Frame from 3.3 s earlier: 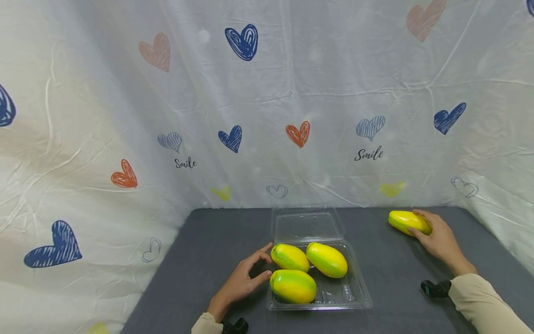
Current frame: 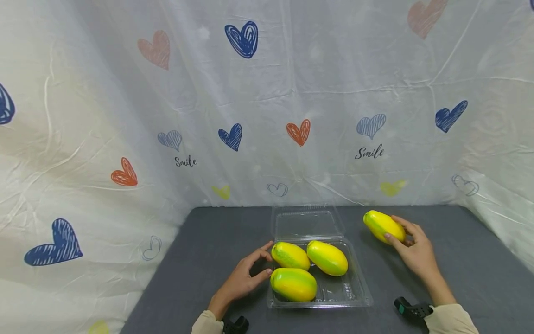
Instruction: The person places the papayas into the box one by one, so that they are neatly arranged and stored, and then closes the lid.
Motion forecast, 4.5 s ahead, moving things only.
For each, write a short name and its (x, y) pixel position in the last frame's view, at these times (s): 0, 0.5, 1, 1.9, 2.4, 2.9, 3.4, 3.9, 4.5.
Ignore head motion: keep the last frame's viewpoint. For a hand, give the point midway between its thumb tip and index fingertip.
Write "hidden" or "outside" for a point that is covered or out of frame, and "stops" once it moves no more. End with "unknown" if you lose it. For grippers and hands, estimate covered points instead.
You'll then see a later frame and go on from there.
yellow-green papaya: (385, 226) (382, 228) (376, 227) (370, 227) (364, 230) (355, 238) (347, 245) (340, 254) (334, 269)
right hand: (388, 226) (386, 226) (381, 227) (374, 228) (367, 229) (358, 234) (350, 242) (342, 252) (336, 266)

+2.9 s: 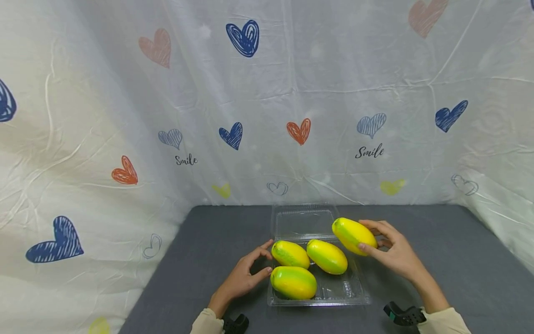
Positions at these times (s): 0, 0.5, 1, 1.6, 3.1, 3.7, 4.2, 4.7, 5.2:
yellow-green papaya: (355, 237) (347, 243) (340, 252) (333, 268) (332, 279) stops
right hand: (358, 233) (350, 241) (342, 251) (336, 265) (334, 276) (342, 255) (346, 237) (343, 226) (339, 223)

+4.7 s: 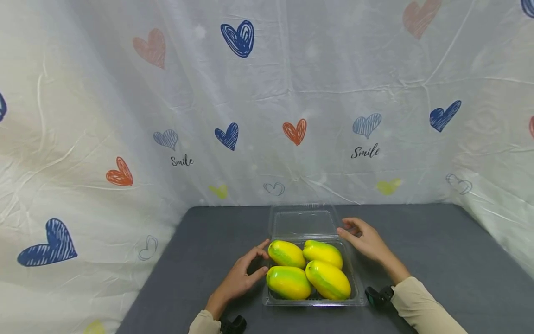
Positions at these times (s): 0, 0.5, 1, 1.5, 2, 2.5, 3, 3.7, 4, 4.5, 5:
right hand: (339, 226) (335, 222) (332, 223) (332, 218) (335, 213) (337, 213) (341, 217) (345, 228) (348, 236) (352, 246) (353, 259)

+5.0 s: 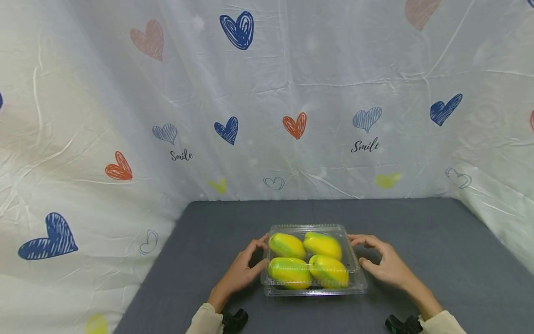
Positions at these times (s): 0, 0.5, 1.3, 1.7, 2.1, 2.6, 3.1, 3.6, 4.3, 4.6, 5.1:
left hand: (268, 257) (261, 249) (265, 260) (266, 260) (266, 260) (265, 265) (263, 273) (265, 269) (267, 265) (268, 275) (266, 279)
right hand: (352, 253) (353, 254) (353, 263) (353, 264) (353, 263) (353, 263) (354, 264) (353, 263) (354, 273) (354, 279) (354, 285)

